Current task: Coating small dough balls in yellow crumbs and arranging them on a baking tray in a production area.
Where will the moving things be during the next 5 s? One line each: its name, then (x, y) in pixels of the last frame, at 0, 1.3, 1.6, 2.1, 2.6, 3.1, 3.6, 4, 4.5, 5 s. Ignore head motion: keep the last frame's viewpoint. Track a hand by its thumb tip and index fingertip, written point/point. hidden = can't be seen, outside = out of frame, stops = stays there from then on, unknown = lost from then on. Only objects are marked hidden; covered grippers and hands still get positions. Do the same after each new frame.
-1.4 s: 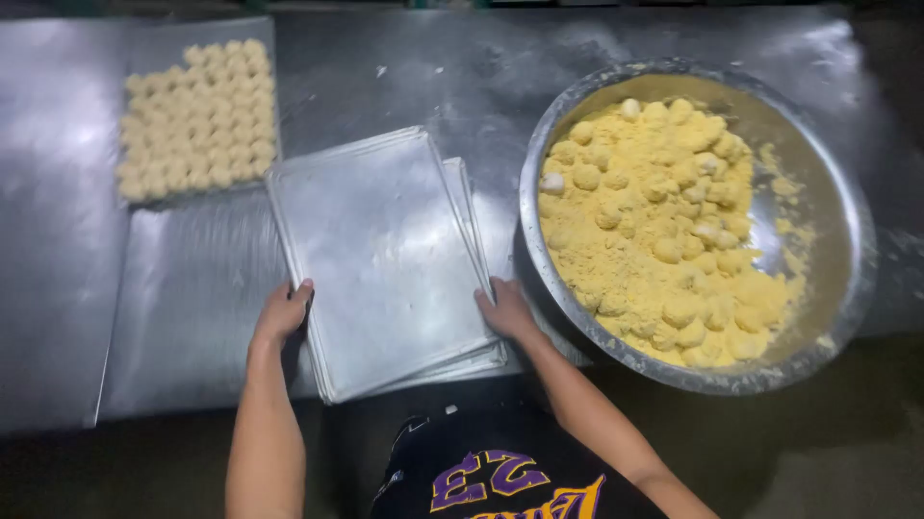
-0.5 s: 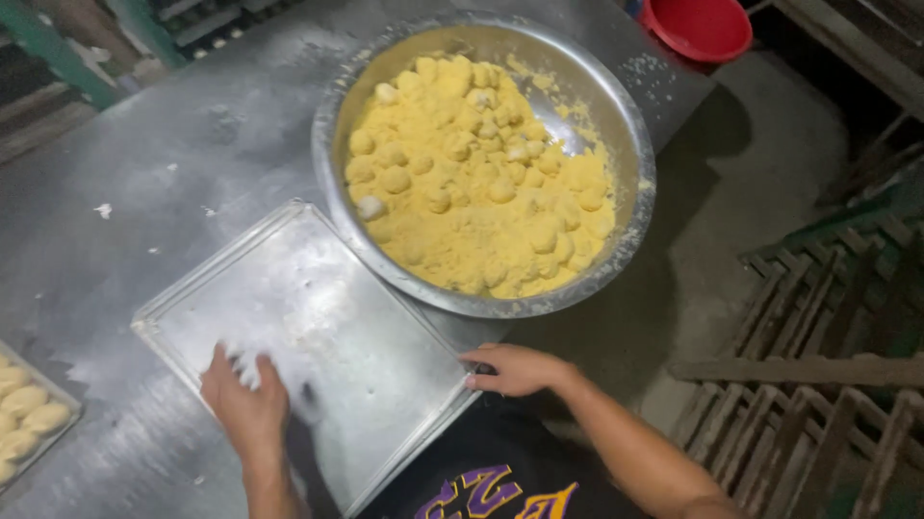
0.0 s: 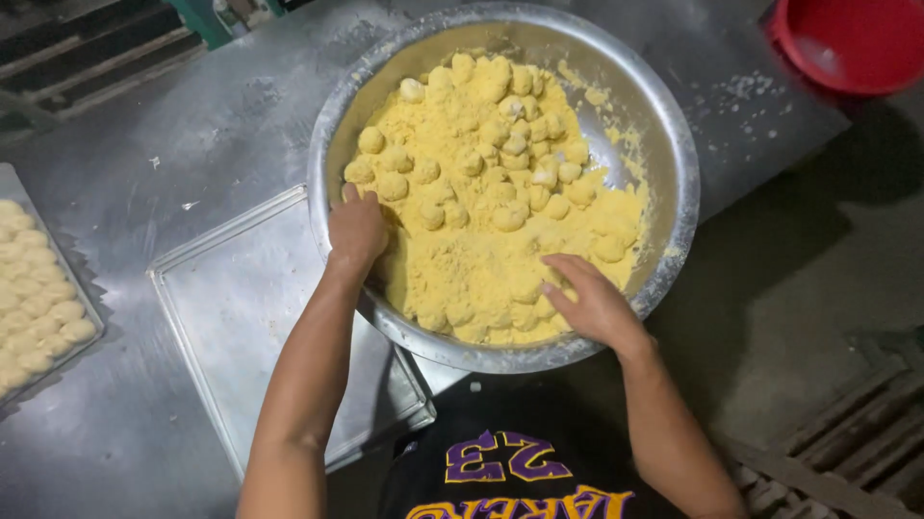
crumb-coated dough ball: hidden hidden hidden (440, 263) (446, 241) (430, 248) (426, 255) (449, 234) (404, 250) (169, 283)
crumb-coated dough ball: hidden hidden (483, 273) (489, 256) (489, 236) (491, 250) (491, 244) (483, 222) (542, 216) (269, 266)
left hand: (377, 224)/(370, 204) (443, 297)/(445, 257) (450, 323)/(440, 297) (454, 274)/(434, 256) (461, 258)/(444, 232) (441, 253)/(421, 240) (434, 258)/(423, 242) (468, 248)/(449, 223) (421, 256)/(400, 239) (178, 281)/(158, 274)
right hand: (547, 285)/(550, 258) (475, 292)/(466, 246) (480, 296)/(469, 264) (479, 283)/(487, 251) (483, 255)/(475, 227) (483, 279)/(467, 242) (487, 269)/(477, 248) (481, 243)/(474, 213) (526, 231)/(539, 210) (246, 279)/(256, 254)

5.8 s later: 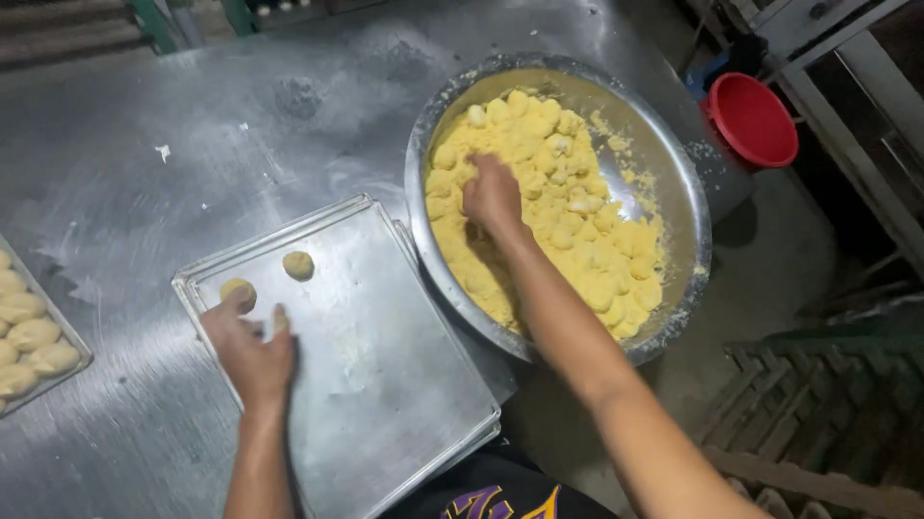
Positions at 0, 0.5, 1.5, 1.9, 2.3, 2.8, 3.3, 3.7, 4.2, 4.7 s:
crumb-coated dough ball: hidden hidden (589, 233) (376, 289) (344, 242) (382, 242) stops
crumb-coated dough ball: hidden hidden (544, 243) (298, 353) (268, 342) (297, 335) stops
crumb-coated dough ball: hidden hidden hidden hidden hidden hidden hidden (547, 201) (570, 210) (591, 217)
crumb-coated dough ball: hidden hidden hidden hidden hidden (452, 200) (610, 240) (590, 211) (595, 197) (605, 216)
left hand: (285, 307)/(243, 286) (470, 176)/(466, 165) (559, 251)/(550, 216) (310, 345)/(290, 335) (289, 344)/(260, 336) (359, 307)/(326, 281) (464, 158)/(459, 149) (562, 214)/(543, 201) (586, 222)/(566, 198) (603, 233)/(604, 195)
right hand: (473, 181)/(470, 158) (533, 215)/(546, 202) (570, 235)/(575, 219) (368, 301)/(374, 278) (332, 254)/(353, 222) (454, 208)/(452, 187) (606, 253)/(606, 229) (590, 211)/(590, 196) (595, 205)/(596, 185) (606, 224)/(602, 201)

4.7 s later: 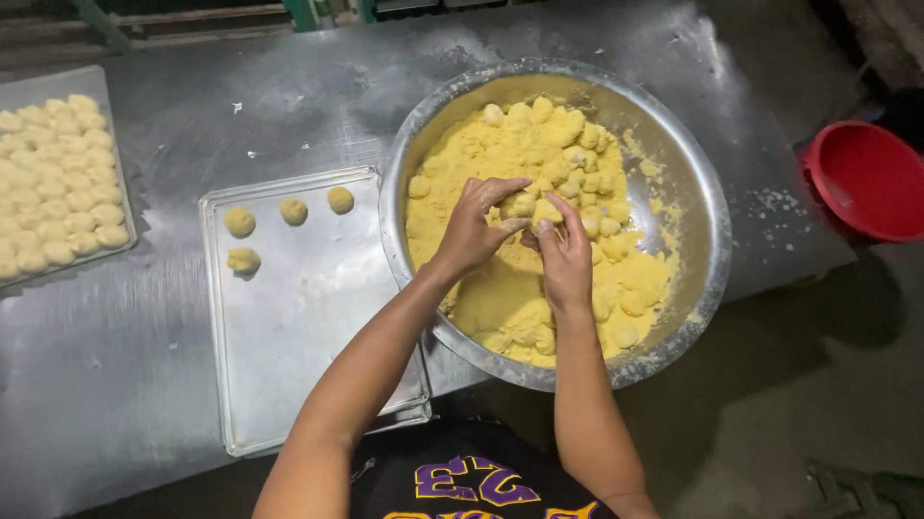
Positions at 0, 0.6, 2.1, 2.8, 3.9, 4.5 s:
crumb-coated dough ball: (243, 259) (243, 259) (243, 259) (271, 251) (269, 277) (269, 277)
crumb-coated dough ball: (518, 206) (302, 244) (317, 254) (328, 260) stops
crumb-coated dough ball: (547, 213) (362, 245) (356, 242) (372, 251) stops
crumb-coated dough ball: hidden hidden hidden (443, 189) (650, 298) (599, 253)
left hand: (527, 226)/(529, 181) (313, 242)/(297, 227) (325, 259)/(305, 221) (293, 259)/(263, 230) (495, 186)/(491, 168) (576, 276)/(575, 238)
right hand: (541, 220)/(546, 196) (349, 254)/(365, 234) (342, 249)/(357, 232) (438, 202)/(451, 184) (629, 301)/(645, 269) (581, 266)/(593, 234)

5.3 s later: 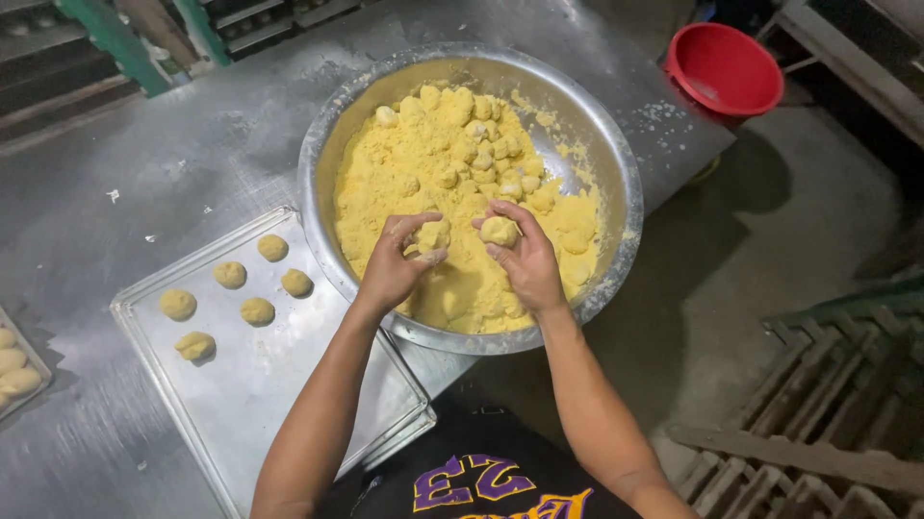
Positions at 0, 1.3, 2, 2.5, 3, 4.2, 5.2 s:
crumb-coated dough ball: (432, 235) (207, 408) (210, 421) stops
crumb-coated dough ball: (498, 231) (255, 378) (262, 384) stops
crumb-coated dough ball: hidden hidden (455, 179) (474, 191) (468, 199) (309, 351) (313, 349)
crumb-coated dough ball: hidden hidden hidden hidden (448, 186) (238, 471) (236, 471)
left hand: (445, 255)/(441, 217) (220, 408)/(178, 399) (224, 377)/(178, 365) (417, 202)/(405, 179) (459, 190)/(459, 177) (241, 475)/(205, 467) (385, 272)/(368, 256)
right hand: (486, 248)/(493, 204) (226, 363)/(236, 325) (455, 186)/(450, 164) (481, 184)/(483, 177) (463, 207)/(468, 183) (268, 380)/(280, 336) (519, 216)/(522, 195)

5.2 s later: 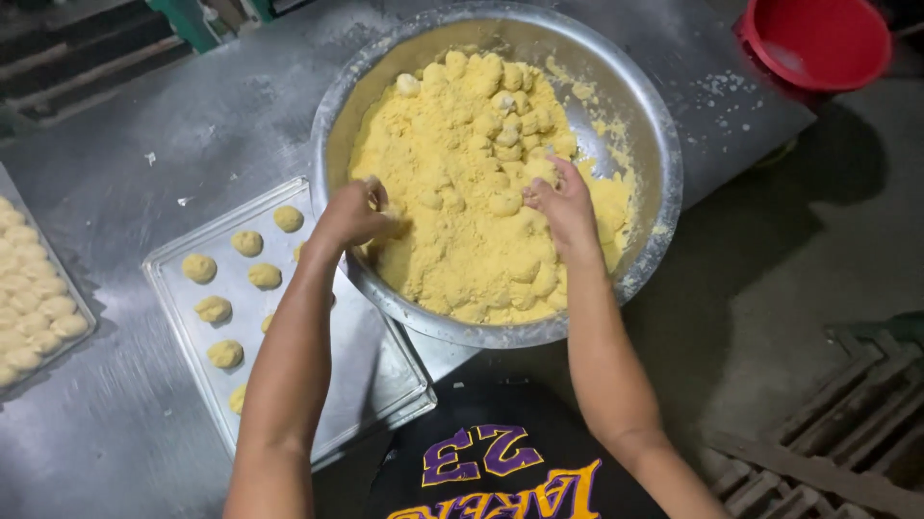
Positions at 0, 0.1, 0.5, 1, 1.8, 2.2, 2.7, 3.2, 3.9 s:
crumb-coated dough ball: (269, 324) (269, 324) (269, 324) (269, 324) (269, 324) (269, 324) (280, 327) (298, 319) (298, 319)
crumb-coated dough ball: (390, 216) (405, 212) (448, 197) (469, 198) (308, 365) (311, 363) (322, 360) stops
crumb-coated dough ball: (543, 174) (522, 182) (476, 194) (498, 199) (349, 342) (344, 336) (355, 335) (366, 333) (366, 333)
left hand: (393, 225)/(379, 207) (406, 212)/(397, 200) (444, 221)/(443, 183) (476, 218)/(467, 181) (305, 369)/(286, 353) (306, 374)/(280, 358) (282, 334)/(260, 313) (283, 345)/(252, 326) (492, 287)/(484, 261)
right hand: (537, 177)/(546, 155) (518, 188)/(531, 162) (466, 207)/(476, 178) (486, 208)/(494, 183) (322, 355)/(326, 326) (305, 344)/(315, 306) (296, 323)/(307, 281) (513, 222)/(518, 201) (590, 192)/(585, 159)

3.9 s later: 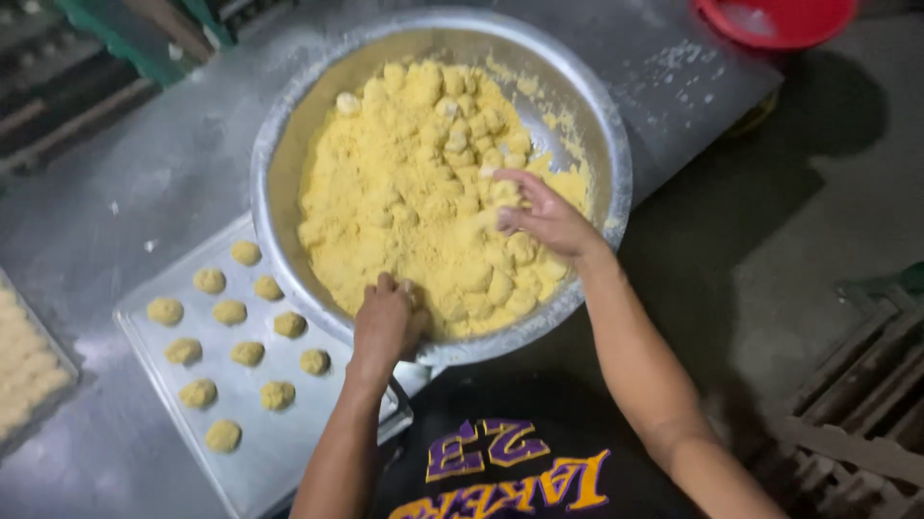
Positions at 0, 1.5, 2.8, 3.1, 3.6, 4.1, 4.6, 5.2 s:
crumb-coated dough ball: (315, 360) (315, 360) (315, 360) (315, 360) (300, 379) (316, 367) stops
crumb-coated dough ball: hidden (447, 238) (258, 487) stops
crumb-coated dough ball: (505, 195) (468, 233) (295, 458) (304, 450) stops
crumb-coated dough ball: hidden hidden hidden hidden hidden (483, 275) (500, 246) (484, 245)
left hand: (422, 315)/(412, 289) (455, 249)/(440, 222) (224, 483)/(189, 469) (229, 460)/(197, 444) (211, 466)/(165, 460) outside (433, 282)/(415, 239) outside
right hand: (500, 212)/(495, 176) (457, 247)/(461, 220) (257, 442)/(258, 399) (254, 436)/(252, 397) (287, 404)/(288, 363) (484, 289)/(477, 262) (487, 251)/(500, 228) (475, 257)/(485, 230)

